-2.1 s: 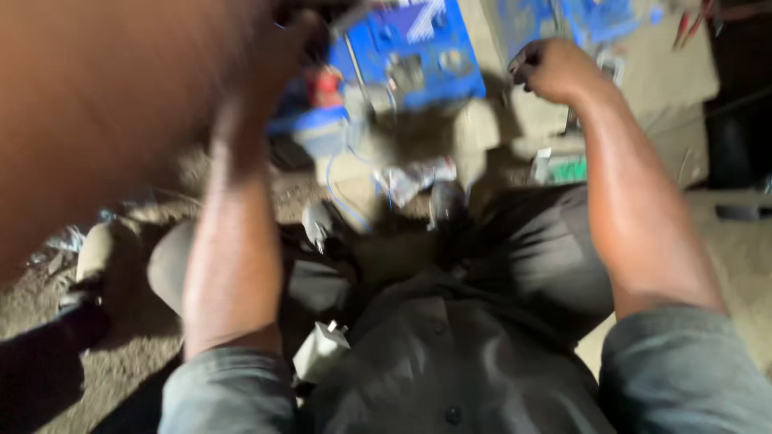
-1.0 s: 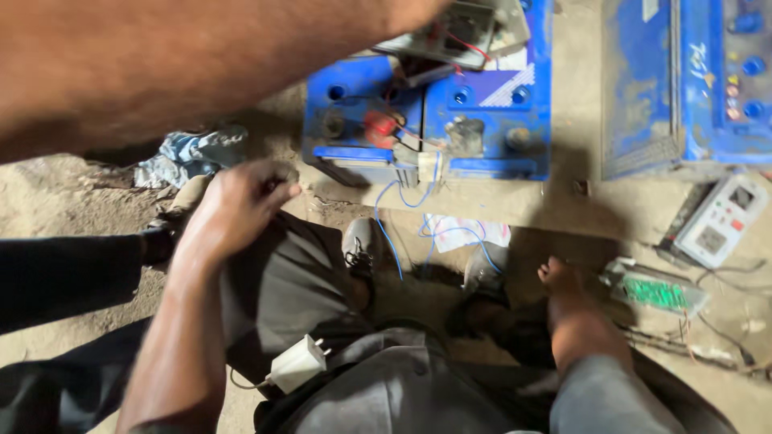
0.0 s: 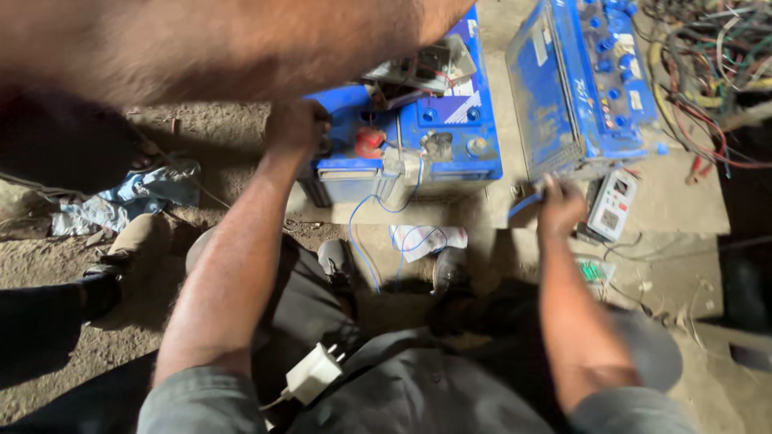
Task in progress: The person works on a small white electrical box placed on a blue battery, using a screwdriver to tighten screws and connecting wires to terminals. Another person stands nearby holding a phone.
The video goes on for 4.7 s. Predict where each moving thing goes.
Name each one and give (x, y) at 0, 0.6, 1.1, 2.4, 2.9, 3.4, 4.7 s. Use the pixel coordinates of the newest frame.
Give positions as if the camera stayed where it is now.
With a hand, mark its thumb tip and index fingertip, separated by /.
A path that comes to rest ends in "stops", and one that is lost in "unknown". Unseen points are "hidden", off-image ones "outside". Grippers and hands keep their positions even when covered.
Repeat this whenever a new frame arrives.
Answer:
long blue wire: (464, 233) (380, 286) (374, 274) (378, 270) (378, 269) (378, 268) (388, 252)
short dark blue wire: hidden (238, 152) (232, 137) (227, 130) (220, 127) (218, 130) (247, 129)
left hand: (327, 121)/(332, 117) (187, 187)/(188, 176) (185, 173)/(184, 159) (180, 173)/(174, 163) (179, 173)/(177, 168) (174, 175)/(173, 169) (202, 152)/(181, 133)
right hand: (546, 171)/(547, 180) (453, 209)/(454, 191) (456, 200)/(448, 191) (453, 200)/(450, 191) unknown

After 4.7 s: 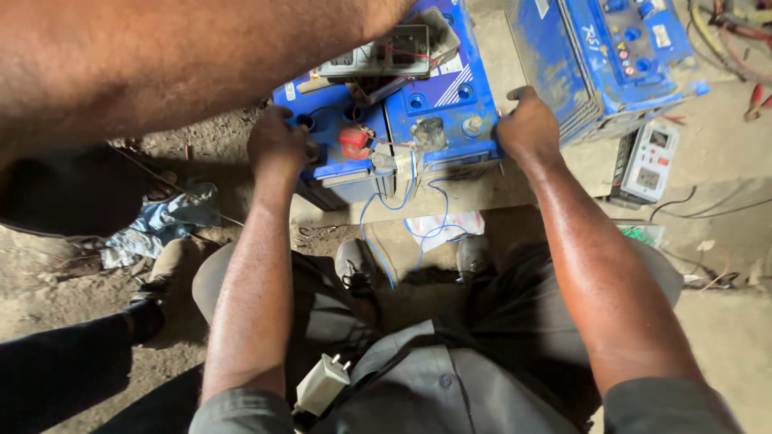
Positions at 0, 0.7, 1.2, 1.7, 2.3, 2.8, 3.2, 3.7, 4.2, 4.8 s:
long blue wire: (442, 190) (434, 224) stops
white electrical box with red wires: (376, 53) (364, 41) (357, 32) (351, 40) (349, 43) (353, 43) (359, 45) (365, 48) (365, 48) (370, 54)
left hand: (302, 127)/(287, 116) (410, 76)/(411, 75) (398, 80)/(407, 60) (394, 78)/(399, 76) (398, 84)/(397, 80) (401, 85)/(400, 82) (406, 84)/(404, 84) (412, 87)/(420, 85) (412, 81)/(408, 81) (408, 87)/(401, 82)
right hand: (504, 115)/(516, 96) (442, 61)/(441, 37) (433, 65)/(435, 55) (420, 83)/(420, 77) (412, 86)/(411, 84) (414, 82)/(412, 82) (414, 83)/(413, 84) (416, 84)/(420, 86) (413, 87)/(422, 90) (428, 83)/(430, 94)

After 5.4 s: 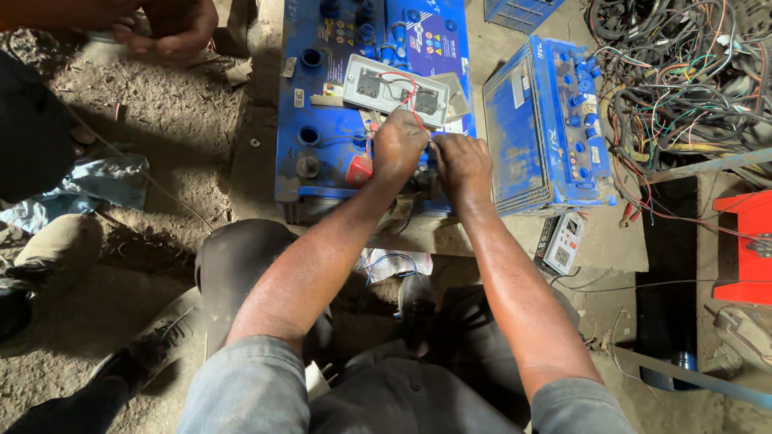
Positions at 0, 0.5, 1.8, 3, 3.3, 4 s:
long blue wire: (398, 256) (398, 256) (398, 256) (415, 250) (431, 265) (453, 246)
short dark blue wire: (329, 142) (329, 142) hidden (355, 145) (351, 144) hidden
white electrical box with red wires: (396, 92) (395, 92) (377, 113) (404, 98) stops
left hand: (426, 133)/(420, 126) (429, 132)/(422, 125) (411, 148)/(413, 137) (338, 161)/(333, 157) (330, 165)/(325, 156) (403, 148)/(426, 121)
right hand: (434, 147)/(437, 141) (438, 135)/(432, 146) (518, 202)/(517, 207) (482, 246)/(481, 247) (502, 246)/(500, 251) (500, 200)/(501, 201)

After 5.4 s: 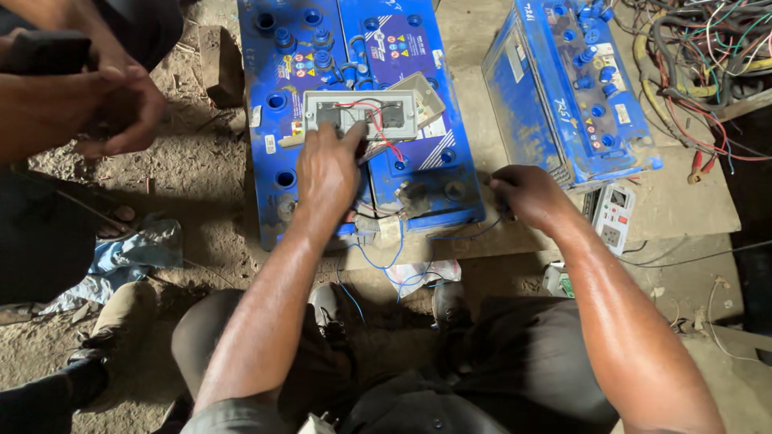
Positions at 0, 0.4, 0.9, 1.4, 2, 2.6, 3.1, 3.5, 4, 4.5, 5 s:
long blue wire: (444, 240) (444, 235) (441, 236) (445, 243) (448, 247) (433, 253) (425, 273) (420, 274) (422, 261) (408, 251) (410, 251)
left hand: (345, 153)/(362, 124) (351, 131)/(360, 109) (357, 133)/(365, 117) (353, 148)/(353, 141) (400, 201)/(404, 171) (310, 154)/(312, 137) (276, 204)/(276, 191) (308, 209)/(297, 202) (359, 220)/(368, 215) (425, 200)/(416, 179) (420, 208)/(413, 186)
right hand: (495, 184)/(495, 185) (496, 183)/(496, 184) (495, 183)/(494, 182) (497, 188)/(496, 184) (492, 190)/(492, 188) (476, 189)/(481, 187) (469, 194)/(475, 186) (470, 193)/(472, 189) (476, 191)/(478, 184) (477, 183)/(480, 180) (472, 189)/(473, 180)

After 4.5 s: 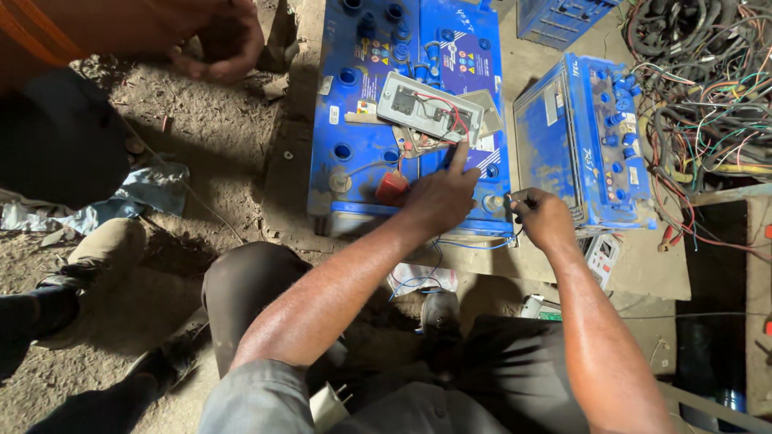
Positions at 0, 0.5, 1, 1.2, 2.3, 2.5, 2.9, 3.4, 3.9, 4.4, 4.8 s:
long blue wire: (458, 245) (456, 245) (456, 252) (451, 253) (443, 261) (444, 262) (443, 261) (444, 262) (445, 260) stops
short dark blue wire: (367, 165) (367, 165) hidden hidden (369, 157) (369, 154) (368, 153) (393, 180) (389, 168) (387, 157) (388, 154)
white electrical box with red wires: (431, 110) (427, 110) (417, 111) (410, 102) stops
left hand: (473, 204)/(469, 182) (466, 210)/(464, 188) (418, 117)/(429, 101) (361, 138)/(359, 124) (341, 174)/(341, 176) (341, 169)/(340, 173) (342, 171)/(336, 172) (482, 168)/(494, 184) (488, 211)/(509, 218) (510, 202)/(522, 206) (504, 186)/(513, 199)

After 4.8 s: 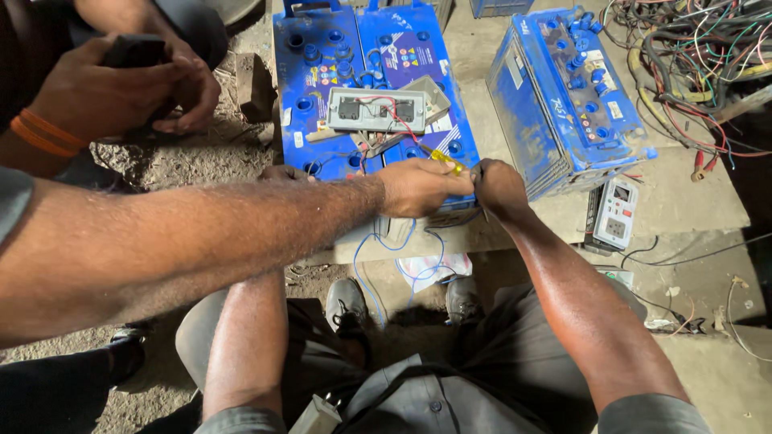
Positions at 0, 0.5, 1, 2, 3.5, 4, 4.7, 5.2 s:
long blue wire: (438, 236) (438, 236) (438, 233) (447, 223) (449, 228) (447, 229) (450, 229) (453, 226)
short dark blue wire: (333, 156) (332, 155) (338, 150) (349, 138) hidden hidden hidden (338, 145)
left hand: (448, 154)/(461, 164) (452, 156)/(463, 167) (448, 172)/(464, 170) (422, 113)/(434, 115) (389, 118)/(382, 109) (330, 160)/(331, 164) (306, 171)/(306, 175) (318, 167)/(318, 172)

